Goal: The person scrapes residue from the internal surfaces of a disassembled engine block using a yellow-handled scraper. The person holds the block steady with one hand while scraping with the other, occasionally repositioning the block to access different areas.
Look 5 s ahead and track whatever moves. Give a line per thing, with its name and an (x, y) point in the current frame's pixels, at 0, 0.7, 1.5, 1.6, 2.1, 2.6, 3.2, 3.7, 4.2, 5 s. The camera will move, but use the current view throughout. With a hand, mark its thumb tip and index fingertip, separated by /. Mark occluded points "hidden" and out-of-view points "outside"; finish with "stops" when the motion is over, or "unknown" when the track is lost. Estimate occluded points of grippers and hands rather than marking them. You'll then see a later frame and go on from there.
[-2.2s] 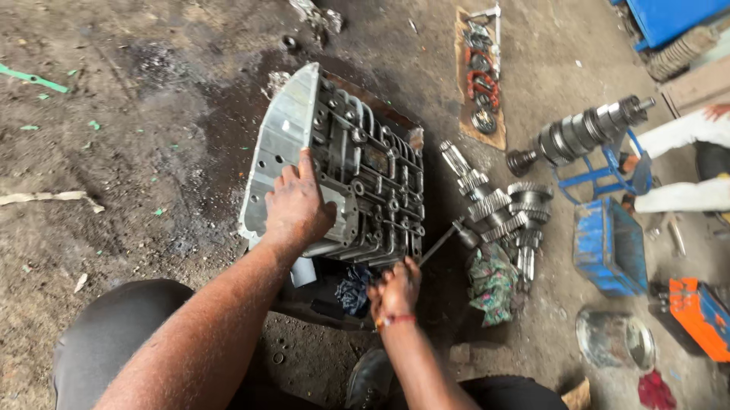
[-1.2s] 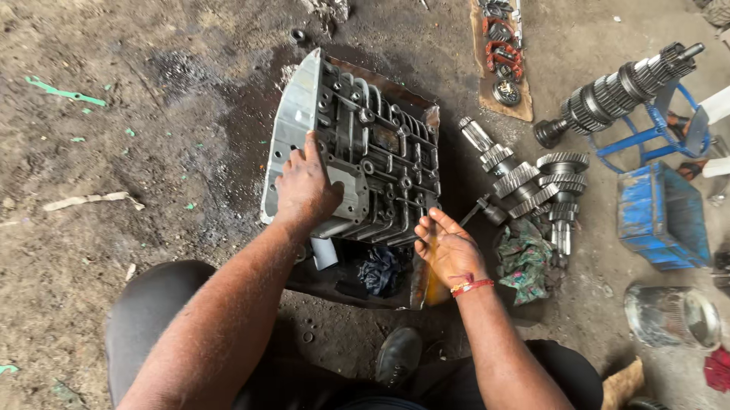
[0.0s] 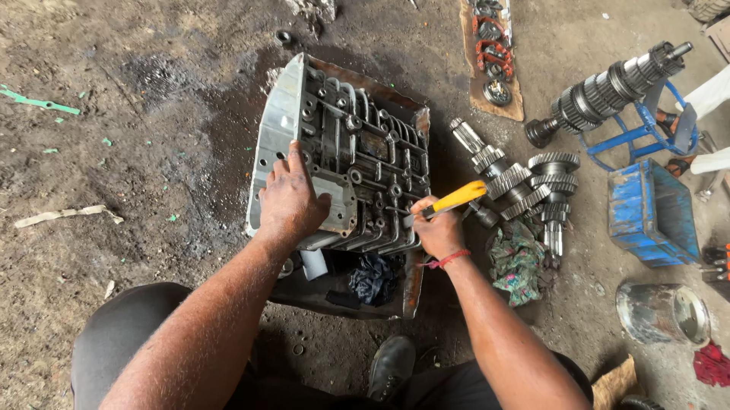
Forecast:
yellow-handled scraper blade: (445, 203) (442, 209) (452, 209) (438, 208) (432, 206) (406, 203) (420, 207) (421, 209) (420, 211) (421, 233)
right hand: (410, 218)/(414, 213) (411, 217)/(411, 214) (406, 223)/(409, 216) (400, 223)/(403, 217) (396, 220)/(398, 216) (391, 212)/(392, 208) (384, 211)/(388, 205) (383, 214)/(382, 211) (385, 212)/(385, 209) (386, 217)/(387, 214)

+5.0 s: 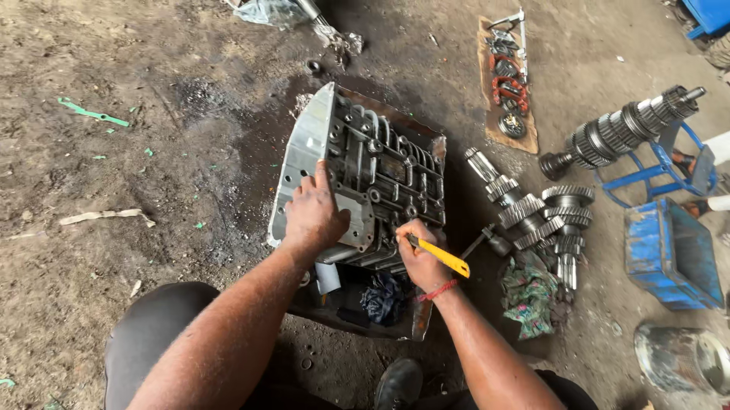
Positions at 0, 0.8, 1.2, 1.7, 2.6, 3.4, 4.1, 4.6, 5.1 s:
yellow-handled scraper blade: (432, 251) (413, 296) (403, 295) (413, 232) (412, 194) (428, 186) (425, 201) (423, 196) (417, 193)
grey ribbed metal engine block: (360, 182) (363, 178) (365, 180) (372, 179) (339, 188) (336, 192) (335, 196) (356, 183) (391, 189)
left hand: (345, 214)/(312, 157) (346, 211)/(313, 154) (347, 213)/(315, 155) (349, 212)/(315, 155) (342, 213)/(315, 159) (341, 216)/(314, 161) (338, 218)/(311, 163) (341, 213)/(311, 157) (352, 214)/(328, 155)
right hand: (399, 234)/(400, 231) (395, 254)/(394, 257) (396, 258)/(393, 259) (386, 223)/(386, 220) (382, 227)/(386, 230) (390, 216)/(397, 216) (381, 223)/(387, 221) (385, 216)/(384, 210) (392, 214)/(388, 211)

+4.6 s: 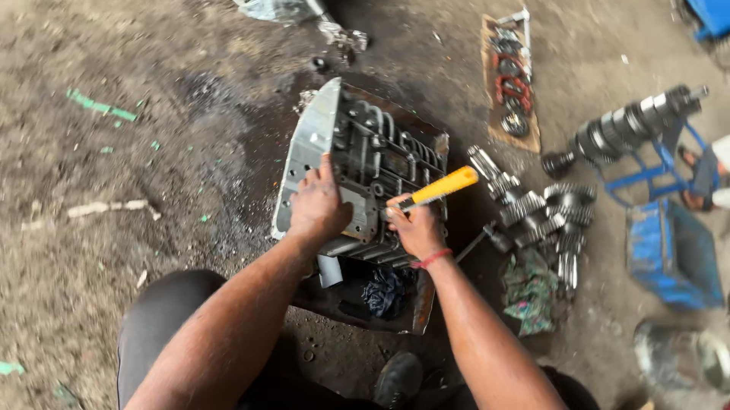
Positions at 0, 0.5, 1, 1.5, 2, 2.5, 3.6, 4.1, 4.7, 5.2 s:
yellow-handled scraper blade: (429, 194) (422, 191) (422, 196) (417, 200) (420, 179) (429, 156) (420, 179) (424, 150) (395, 156) (405, 169)
grey ribbed metal engine block: (364, 178) (398, 186) (401, 190) (399, 193) (400, 190) (395, 182) (383, 177) (386, 178) (372, 173) (366, 175)
left hand: (348, 207)/(321, 152) (359, 208)/(338, 150) (361, 206)/(340, 149) (360, 210)/(341, 152) (360, 208)/(338, 152) (363, 212)/(340, 154) (361, 213)/(337, 155) (363, 212)/(338, 155) (351, 210)/(324, 153) (353, 212)/(327, 155)
right hand: (390, 212)/(390, 206) (398, 210)/(394, 208) (397, 212)/(390, 211) (394, 218)/(391, 218) (397, 206)/(391, 205) (393, 174)/(392, 169) (385, 178)/(385, 176) (385, 177)/(387, 175) (370, 174)/(373, 173) (380, 172)/(386, 173)

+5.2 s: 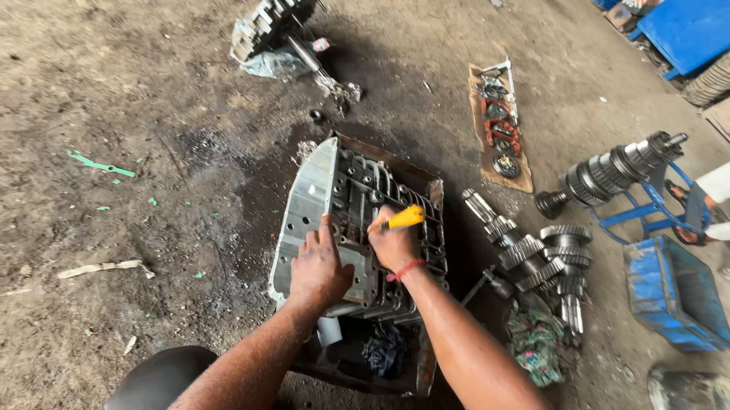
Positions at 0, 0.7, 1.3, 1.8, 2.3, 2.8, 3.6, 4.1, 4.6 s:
yellow-handled scraper blade: (398, 221) (414, 211) (421, 196) (421, 194) (411, 209) (477, 223) (476, 296) (492, 294) (483, 271)
grey ribbed metal engine block: (360, 232) (359, 237) (359, 240) (357, 238) (360, 233) (373, 233) (388, 234) (369, 233) (347, 232)
left hand: (349, 270)/(320, 215) (348, 270)/(319, 215) (346, 272)/(321, 216) (346, 271)/(320, 215) (348, 270)/(321, 212) (352, 268)/(323, 209) (350, 259)/(326, 202) (329, 244)/(295, 218) (311, 239)/(294, 238)
right hand: (374, 225)/(380, 226) (377, 222)/(382, 221) (380, 214)/(385, 218) (377, 216)/(383, 215) (375, 223)/(381, 223) (428, 229)/(432, 228) (468, 289)/(460, 289) (494, 284)/(481, 289) (484, 262)/(479, 254)

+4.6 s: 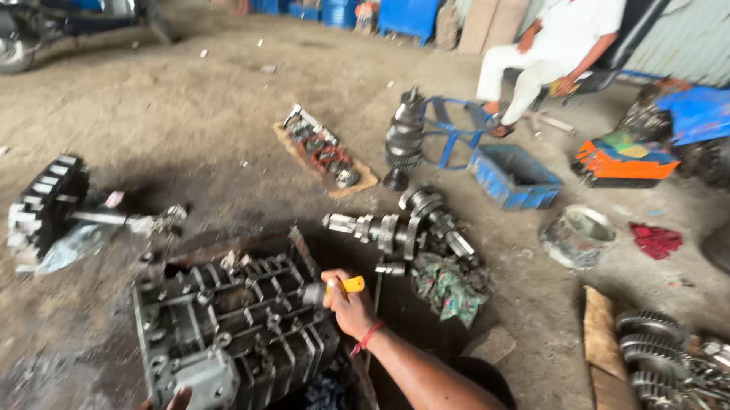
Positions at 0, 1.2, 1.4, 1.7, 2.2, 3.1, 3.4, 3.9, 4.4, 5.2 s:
yellow-handled scraper blade: (335, 289) (363, 295) (365, 307) (367, 322) (358, 375) (380, 365) (374, 346) (368, 331) (364, 333) (386, 332)
grey ribbed metal engine block: (234, 333) (241, 329) (237, 329) (235, 330) (234, 332) (221, 327) (215, 328) (225, 320) (228, 319) (233, 320)
left hand: (196, 368)/(184, 378) (201, 383)/(160, 394) (199, 382)/(162, 396) (195, 381)/(173, 393) (189, 380)/(185, 389) (206, 371)/(171, 385) (200, 376)/(163, 391) (203, 375)/(165, 388) (205, 377)/(165, 394) (208, 379)/(167, 398)
right hand: (330, 282)/(324, 278) (349, 295)/(345, 299) (358, 307)/(356, 304) (366, 321)/(359, 316) (363, 360)/(351, 359) (380, 371)/(364, 351) (369, 351)/(365, 347) (345, 329)/(342, 323) (339, 339)/(339, 333) (360, 339)/(360, 336)

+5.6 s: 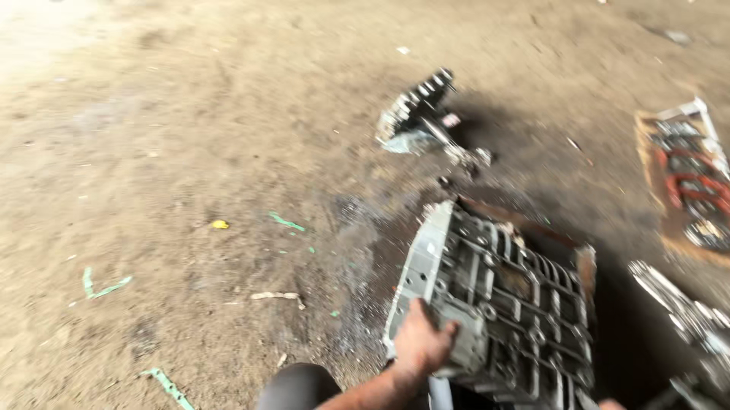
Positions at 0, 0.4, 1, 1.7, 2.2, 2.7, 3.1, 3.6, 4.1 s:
grey ribbed metal engine block: (493, 313) (515, 305) (502, 301) (496, 299) (497, 301) (502, 287) (488, 290) (489, 298) (494, 288)
left hand: (456, 323)/(423, 308) (479, 319)/(443, 302) (448, 315)/(423, 301) (446, 311)/(422, 299) (447, 321)/(417, 304) (465, 311)/(430, 294) (457, 315)/(424, 300) (452, 318)/(428, 302) (477, 280)/(464, 260)

